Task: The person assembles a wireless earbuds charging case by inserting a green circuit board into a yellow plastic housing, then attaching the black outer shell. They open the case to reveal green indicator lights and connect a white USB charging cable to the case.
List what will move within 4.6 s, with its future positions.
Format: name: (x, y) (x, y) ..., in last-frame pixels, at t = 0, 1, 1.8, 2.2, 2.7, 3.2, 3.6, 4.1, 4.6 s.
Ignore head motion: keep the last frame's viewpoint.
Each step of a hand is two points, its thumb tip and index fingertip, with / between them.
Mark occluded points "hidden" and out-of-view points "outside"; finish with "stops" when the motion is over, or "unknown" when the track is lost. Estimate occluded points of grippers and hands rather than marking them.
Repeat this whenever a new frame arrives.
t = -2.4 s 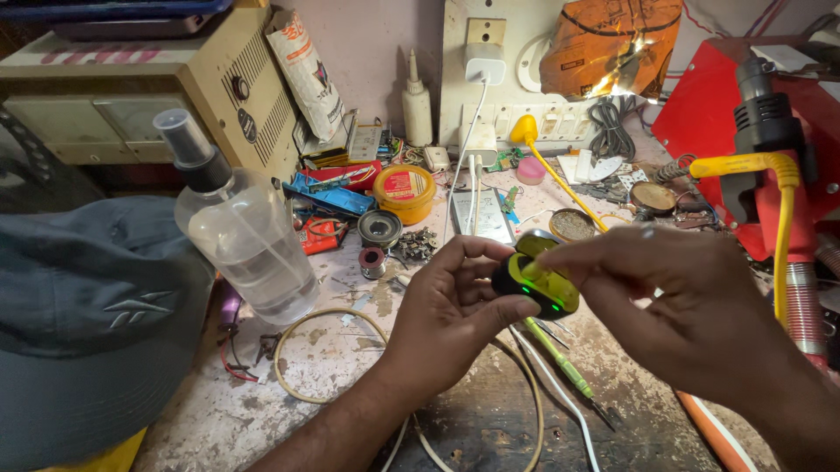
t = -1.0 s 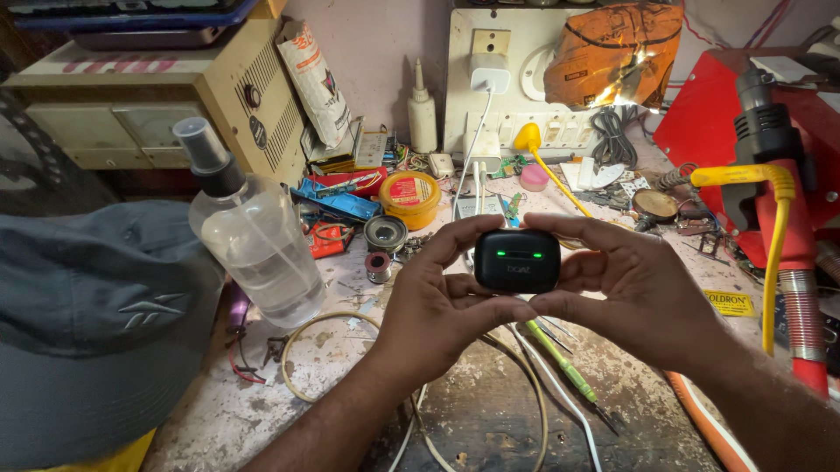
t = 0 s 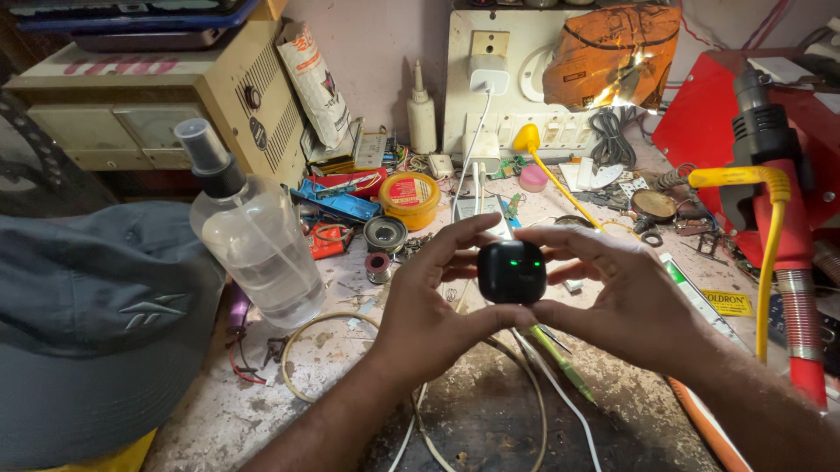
black earbuds charging case: (511, 271) (496, 275) (444, 207) (448, 209) (476, 221) (461, 256) (462, 262) (450, 267) (461, 277)
off-white USB charging cable: (543, 420) (543, 420) (543, 420) outside outside (527, 470) (528, 469) (556, 430) (557, 432)
metal tweezers: hidden hidden (523, 310) (523, 310) (523, 310) (523, 310) (523, 310) (523, 310) (518, 235)
left hand: (532, 324)/(497, 219) (518, 317)/(501, 241) (467, 239)/(445, 171) (468, 242)/(448, 173) (488, 256)/(468, 188) (446, 261)/(457, 218) (454, 253)/(471, 224) (454, 238)/(462, 230) (449, 267)/(470, 245)
right hand: (532, 315)/(522, 236) (527, 306)/(523, 222) (534, 271)/(525, 260) (430, 297)/(436, 297) (533, 215)/(508, 224) (490, 274)/(494, 240) (510, 251)/(499, 241) (509, 283)/(531, 281) (526, 247)/(523, 236)

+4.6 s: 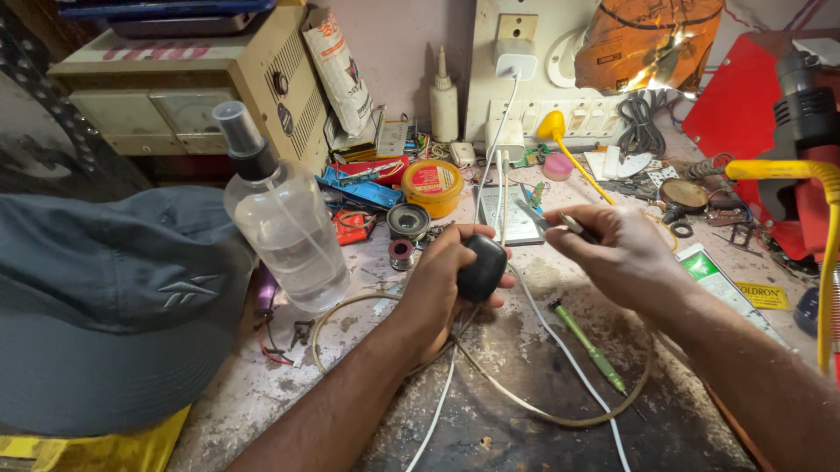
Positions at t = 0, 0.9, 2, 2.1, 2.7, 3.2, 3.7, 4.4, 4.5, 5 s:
black earbuds charging case: (480, 266) (481, 256) (486, 258) (481, 257) (479, 257) (473, 259) (469, 240) (502, 253) (484, 240) (473, 237)
off-white USB charging cable: (577, 422) (577, 429) (573, 422) (572, 421) (572, 420) (573, 410) (571, 429) (569, 438) (567, 439) (565, 444)
metal tweezers: (545, 223) (529, 252) hidden hidden hidden (521, 248) (533, 262) (550, 282) (550, 282) hidden
left hand: (469, 256)/(490, 235) (520, 255)/(497, 246) (544, 279)/(496, 246) (536, 280)/(491, 248) (533, 277)/(490, 248) (465, 223)/(478, 224) (460, 254)/(468, 197) (505, 262)/(504, 225) (481, 241)/(480, 199) (469, 235)/(477, 201)
right hand: (548, 237)/(543, 227) (511, 258)/(506, 249) (515, 267)/(515, 252) (510, 286)/(495, 264) (503, 265)/(506, 252) (531, 248)/(530, 244) (497, 288)/(497, 246) (545, 231)/(522, 224) (541, 223)/(514, 198) (526, 247)/(515, 243)

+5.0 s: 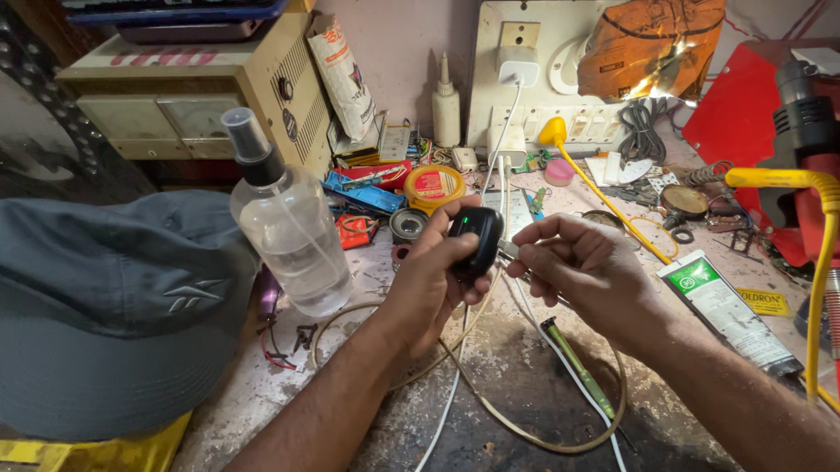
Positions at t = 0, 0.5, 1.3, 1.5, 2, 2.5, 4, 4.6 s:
black earbuds charging case: (475, 241) (488, 240) (483, 242) (484, 243) (480, 243) (487, 246) (507, 305) (506, 304)
off-white USB charging cable: (567, 448) (564, 461) (563, 455) (562, 455) (557, 453) (582, 390) (559, 459) outside
left hand: (471, 240)/(478, 206) (521, 277)/(485, 192) (504, 277)/(493, 191) (506, 277)/(495, 189) (498, 275)/(471, 205) (486, 278)/(495, 209) (502, 353)/(504, 283) (502, 356)/(503, 260)
right hand: (528, 251)/(516, 248) (534, 253)/(527, 248) (514, 278)/(519, 259) (512, 279)/(518, 260) (510, 281)/(512, 264) (512, 286)/(518, 285) (533, 254)/(536, 248) (636, 374)/(637, 350)

